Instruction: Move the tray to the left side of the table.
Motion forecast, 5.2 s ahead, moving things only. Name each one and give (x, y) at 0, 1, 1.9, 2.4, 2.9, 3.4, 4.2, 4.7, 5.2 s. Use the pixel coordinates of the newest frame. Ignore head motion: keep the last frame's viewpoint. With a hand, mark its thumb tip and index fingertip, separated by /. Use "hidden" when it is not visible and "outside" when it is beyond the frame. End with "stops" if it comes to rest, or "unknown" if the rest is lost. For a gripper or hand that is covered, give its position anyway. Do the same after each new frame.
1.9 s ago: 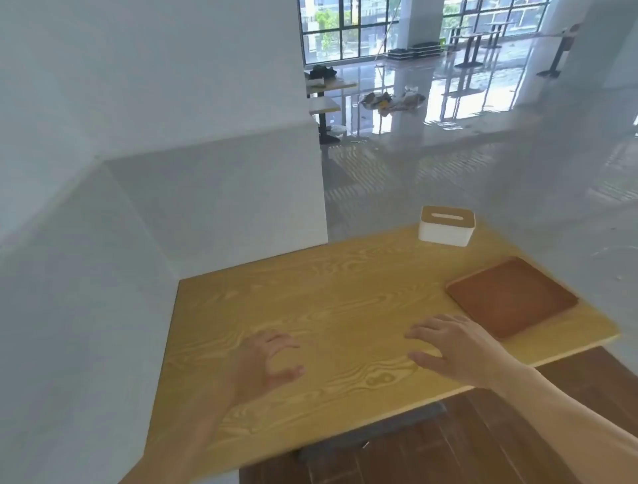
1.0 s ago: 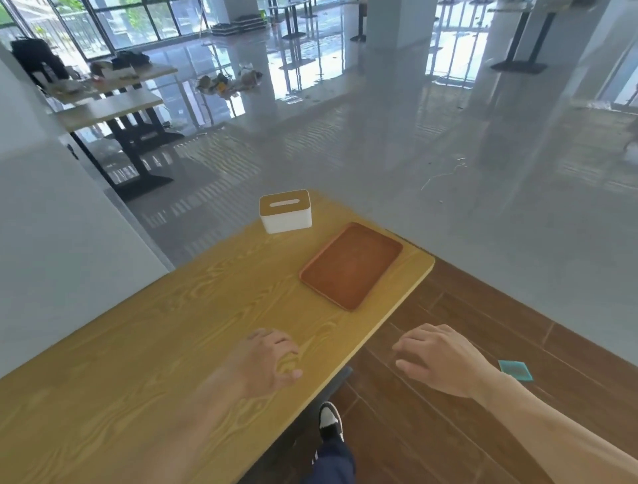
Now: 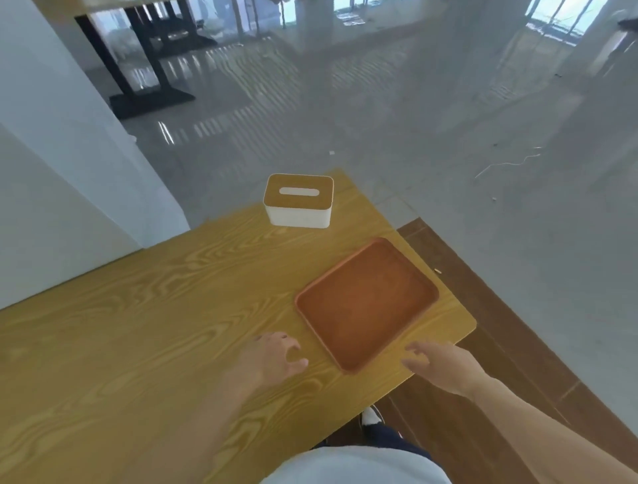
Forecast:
brown wooden tray: (367, 303) (368, 300) (302, 348) (177, 460) outside outside (98, 375) (111, 348) (111, 345)
left hand: (308, 359)/(298, 347) (310, 333)/(308, 333) (256, 445)/(222, 430) outside outside outside (9, 447)/outside (31, 393)/(28, 369) (36, 390)/(25, 367)
right hand: (403, 356)/(405, 346) (406, 323)/(409, 323) (355, 351)/(354, 337) (243, 444)/(247, 419) outside outside/(96, 480) (137, 394)/(150, 398) (140, 377)/(151, 388) (143, 368)/(158, 393)

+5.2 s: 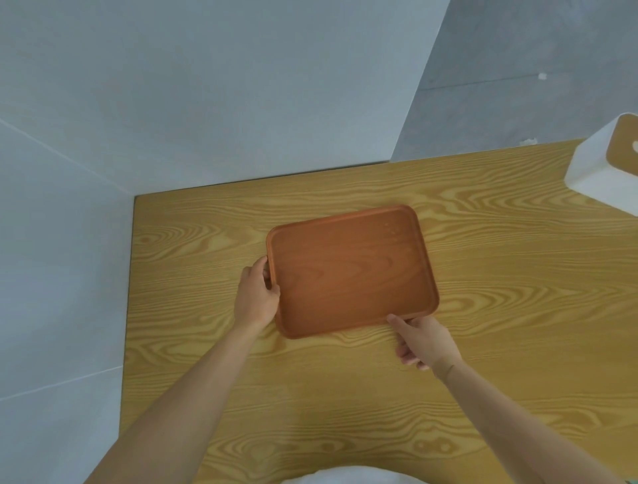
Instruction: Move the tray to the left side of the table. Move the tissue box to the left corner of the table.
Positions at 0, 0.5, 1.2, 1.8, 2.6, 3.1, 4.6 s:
brown wooden tray: (352, 270) (351, 270) (341, 237) (336, 217) (340, 222) stops
left hand: (276, 285)/(265, 257) (311, 329)/(266, 284) (304, 297)/(259, 244) (299, 276)/(257, 226) (291, 249)/(274, 221) (399, 345)/(388, 310) (583, 317)/(557, 281)
right hand: (393, 314)/(402, 346) (410, 318)/(439, 273) (392, 283)/(422, 238) (384, 262)/(415, 219) (394, 266)/(404, 247) (519, 377)/(513, 347) outside

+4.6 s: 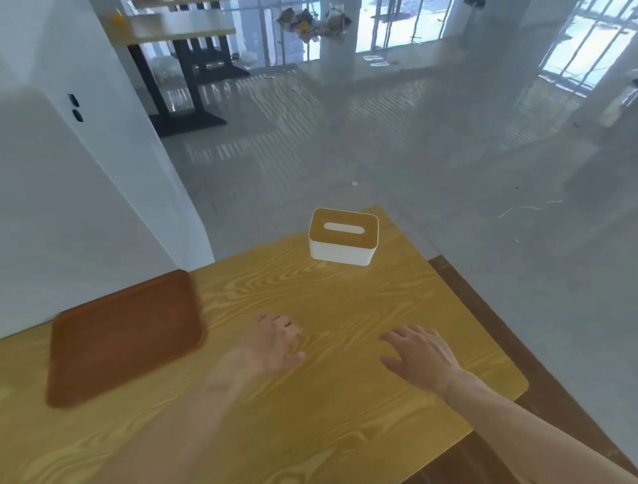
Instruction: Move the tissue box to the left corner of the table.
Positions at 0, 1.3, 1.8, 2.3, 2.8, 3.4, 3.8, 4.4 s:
white tissue box with wooden lid: (344, 236) (340, 250) (320, 296) (221, 417) outside outside outside outside
left hand: (304, 350)/(297, 328) (332, 263)/(337, 216) (319, 325)/(305, 267) outside/(175, 410) outside outside outside outside
right hand: (379, 352)/(378, 330) (360, 263)/(350, 217) (352, 315)/(319, 263) (268, 436)/(199, 393) outside outside outside outside

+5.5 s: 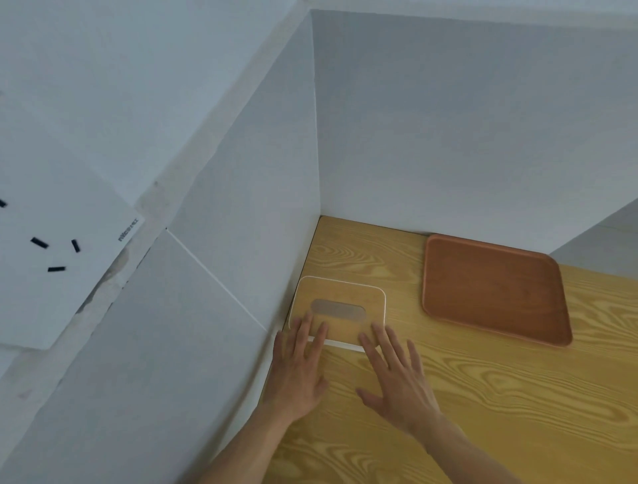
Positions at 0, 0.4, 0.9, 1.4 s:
white tissue box with wooden lid: (338, 311) (337, 309) (341, 269) (346, 237)
left hand: (322, 375)/(322, 322) (334, 374)/(326, 325) (345, 304)/(331, 275) (352, 262)/(337, 244)
right hand: (357, 391)/(365, 335) (349, 380)/(353, 333) (353, 308)/(352, 283) (354, 262)/(352, 252)

